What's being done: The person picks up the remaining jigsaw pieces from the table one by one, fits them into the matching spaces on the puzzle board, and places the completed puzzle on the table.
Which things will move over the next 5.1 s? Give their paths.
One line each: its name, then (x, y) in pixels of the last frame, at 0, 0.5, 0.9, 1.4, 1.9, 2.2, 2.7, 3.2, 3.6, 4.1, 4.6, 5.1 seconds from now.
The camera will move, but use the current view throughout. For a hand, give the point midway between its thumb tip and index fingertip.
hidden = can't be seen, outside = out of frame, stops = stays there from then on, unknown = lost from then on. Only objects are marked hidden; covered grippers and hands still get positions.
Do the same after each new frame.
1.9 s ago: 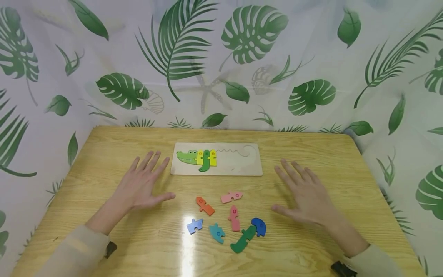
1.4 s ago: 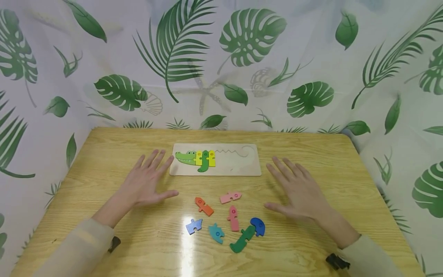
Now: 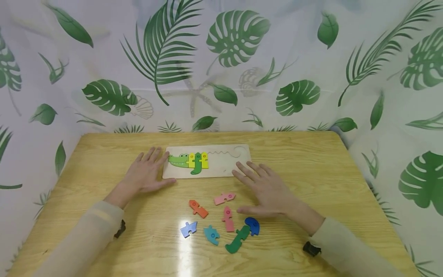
right hand: (240, 185) (233, 190) (228, 192) (220, 198) (211, 201) (208, 202) (205, 202) (204, 203) (203, 203) (205, 203) (206, 203) (208, 200)

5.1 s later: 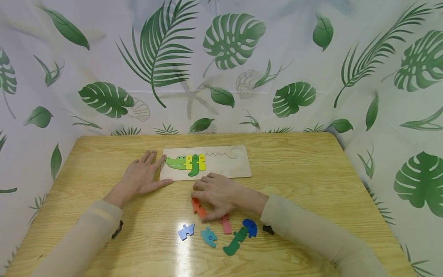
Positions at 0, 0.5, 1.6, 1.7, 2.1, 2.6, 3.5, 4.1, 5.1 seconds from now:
orange jigsaw piece: (199, 209) (203, 203) (208, 187) (209, 186) (209, 180) (209, 172) (210, 164) (210, 162) (208, 161)
right hand: (205, 202) (209, 197) (214, 183) (215, 182) (215, 177) (215, 170) (216, 163) (216, 160) (215, 160)

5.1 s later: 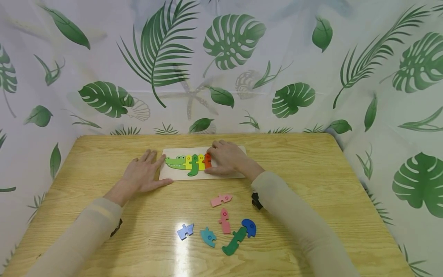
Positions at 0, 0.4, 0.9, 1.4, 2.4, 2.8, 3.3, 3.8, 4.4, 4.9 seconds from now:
right hand: (214, 160) (214, 160) (214, 160) (214, 160) (216, 160) (218, 163) (219, 169) (222, 176) (225, 184) (229, 192)

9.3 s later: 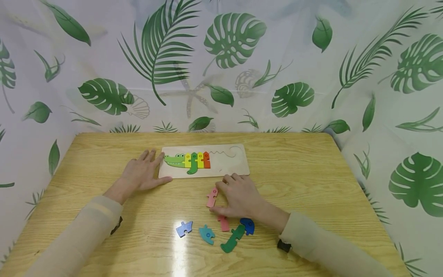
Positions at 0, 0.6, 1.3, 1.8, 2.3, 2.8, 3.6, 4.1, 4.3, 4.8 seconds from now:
light pink jigsaw piece: (213, 198) (213, 197) (212, 197) (212, 196) (213, 195) (213, 192) (215, 188) (215, 184) (215, 182) (215, 178)
right hand: (222, 193) (222, 192) (221, 192) (221, 192) (221, 191) (221, 189) (221, 184) (222, 181) (222, 179) (222, 174)

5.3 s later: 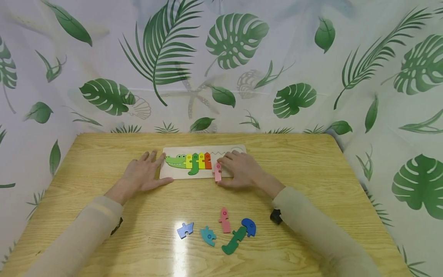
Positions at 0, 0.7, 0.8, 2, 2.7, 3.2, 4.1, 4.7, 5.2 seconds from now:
light pink jigsaw piece: (218, 172) (218, 167) (218, 166) (216, 161) stops
right hand: (225, 169) (225, 164) (225, 164) (224, 160) stops

